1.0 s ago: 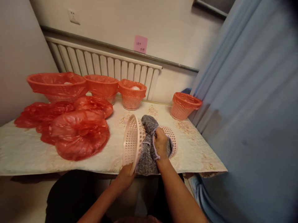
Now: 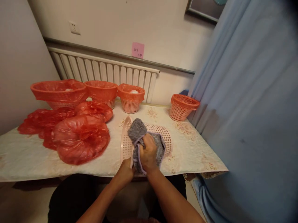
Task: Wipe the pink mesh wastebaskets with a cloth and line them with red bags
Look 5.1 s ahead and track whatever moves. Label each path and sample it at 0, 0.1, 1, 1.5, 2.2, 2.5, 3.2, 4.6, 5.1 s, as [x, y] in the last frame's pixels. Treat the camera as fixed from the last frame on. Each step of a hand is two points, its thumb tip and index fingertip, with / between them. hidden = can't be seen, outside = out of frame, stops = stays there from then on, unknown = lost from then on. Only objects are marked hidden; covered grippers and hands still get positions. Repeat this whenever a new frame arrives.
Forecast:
gray cloth with purple trim: [144, 141] [142, 142] [163, 144] [147, 139] [138, 145] [139, 145] [142, 145] [140, 144] [138, 147]
left hand: [139, 164]/[143, 161] [139, 165]/[143, 162] [136, 158]/[137, 154] [135, 157]/[137, 154] [134, 157]/[136, 153] [133, 161]/[136, 160] [135, 163]/[137, 156] [134, 156]/[137, 155] [133, 161]/[136, 158]
right hand: [145, 144]/[140, 141] [142, 145]/[137, 142] [170, 134]/[168, 135] [148, 134]/[144, 132] [138, 153]/[132, 151] [140, 153]/[133, 150] [141, 148]/[134, 147] [138, 150]/[131, 149] [139, 154]/[132, 152]

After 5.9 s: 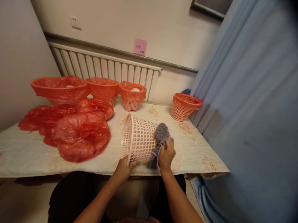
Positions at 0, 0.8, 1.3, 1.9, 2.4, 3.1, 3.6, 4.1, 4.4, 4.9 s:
gray cloth with purple trim: [161, 144] [165, 146] [150, 138] [140, 144] [142, 143] [157, 142] [159, 144] [157, 142] [142, 140] [140, 146]
left hand: [137, 162]/[139, 156] [135, 162]/[137, 156] [134, 161]/[137, 155] [133, 151]/[137, 150] [135, 154]/[136, 151] [135, 155]/[136, 152] [135, 157]/[136, 152] [134, 158]/[136, 154] [134, 157]/[136, 153] [132, 158]/[135, 156]
right hand: [164, 147]/[161, 139] [171, 141]/[169, 133] [150, 131]/[144, 124] [136, 150]/[127, 147] [139, 148]/[131, 143] [155, 150]/[151, 143] [163, 138]/[159, 130] [162, 135]/[158, 129] [141, 135]/[134, 125] [138, 151]/[129, 148]

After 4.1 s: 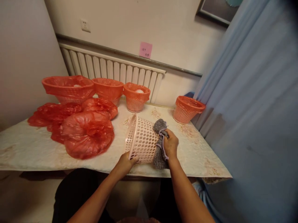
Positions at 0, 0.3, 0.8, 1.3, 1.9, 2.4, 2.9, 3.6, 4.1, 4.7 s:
gray cloth with purple trim: [161, 143] [148, 140] [145, 145] [149, 145] [165, 150] [152, 147] [162, 152] [154, 139] [148, 149] [153, 148]
left hand: [139, 157]/[140, 154] [138, 156]/[141, 153] [137, 157]/[139, 156] [139, 163]/[140, 165] [142, 163]/[143, 157] [141, 161]/[142, 157] [142, 163]/[144, 159] [141, 162]/[143, 156] [135, 159]/[139, 155] [137, 160]/[137, 154]
right hand: [166, 137]/[162, 130] [147, 135]/[140, 125] [143, 151]/[135, 147] [146, 152]/[138, 144] [171, 146]/[166, 139] [152, 157]/[146, 150] [168, 151]/[165, 142] [154, 135]/[147, 127] [142, 156]/[133, 149] [159, 146]/[153, 137]

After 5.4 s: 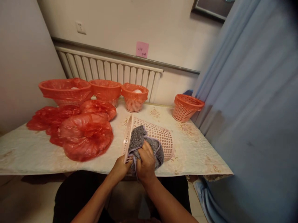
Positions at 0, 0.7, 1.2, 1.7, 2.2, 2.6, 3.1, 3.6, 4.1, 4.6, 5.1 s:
unlined pink mesh wastebasket: [148, 141] [144, 141] [146, 146] [145, 146] [145, 144] [146, 140] [145, 140] stops
gray cloth with purple trim: [144, 147] [163, 146] [144, 143] [142, 150] [143, 146] [155, 145] [163, 144] [145, 134] [139, 145] [140, 143] [157, 145]
left hand: [135, 159]/[135, 156] [136, 161]/[139, 158] [133, 163]/[135, 158] [131, 166]/[134, 160] [135, 163]/[138, 158] [136, 158]/[136, 152] [136, 156]/[137, 149] [136, 154]/[137, 150] [131, 153]/[135, 154] [131, 162]/[132, 162] [134, 155]/[135, 151]
right hand: [143, 156]/[136, 148] [169, 140]/[166, 133] [139, 138]/[132, 129] [137, 158]/[127, 150] [139, 153]/[131, 144] [160, 144]/[155, 136] [168, 141]/[166, 133] [140, 130]/[132, 117] [132, 152]/[124, 146] [135, 150]/[126, 141] [163, 141]/[158, 132]

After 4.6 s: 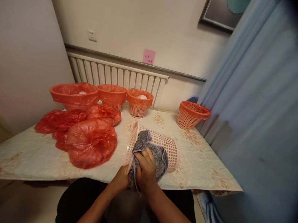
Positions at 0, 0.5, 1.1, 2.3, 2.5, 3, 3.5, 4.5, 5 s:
gray cloth with purple trim: [148, 155] [164, 157] [164, 152] [147, 156] [155, 154] [166, 154] [161, 157] [148, 152] [145, 155]
left hand: [137, 175]/[137, 174] [140, 167]/[141, 162] [140, 169]/[142, 163] [138, 169]/[138, 169] [140, 168]/[141, 163] [141, 168]/[142, 162] [140, 169]/[141, 163] [138, 170]/[140, 170] [136, 174]/[136, 175]
right hand: [142, 163]/[133, 153] [169, 153]/[165, 143] [165, 146]/[160, 138] [142, 162]/[135, 161] [156, 158]/[150, 154] [165, 157]/[160, 151] [166, 151]/[161, 145] [142, 156]/[135, 149] [142, 162]/[134, 156]

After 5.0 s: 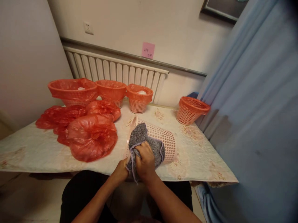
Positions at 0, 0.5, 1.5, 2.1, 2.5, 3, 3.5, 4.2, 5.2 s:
gray cloth with purple trim: [143, 147] [152, 149] [155, 148] [164, 148] [147, 147] [147, 140] [144, 147] [164, 147] [163, 147]
left hand: [135, 166]/[136, 166] [140, 164]/[142, 161] [139, 164]/[140, 160] [138, 165]/[140, 158] [136, 166]/[141, 163] [136, 164]/[140, 160] [136, 162]/[137, 162] [137, 162]/[138, 158] [136, 164]/[139, 160]
right hand: [140, 155]/[133, 149] [151, 155]/[143, 151] [156, 150]/[149, 143] [165, 136]/[161, 131] [141, 141]/[134, 132] [144, 130]/[138, 124] [141, 155]/[134, 152] [164, 148]/[161, 141] [165, 138]/[162, 132]

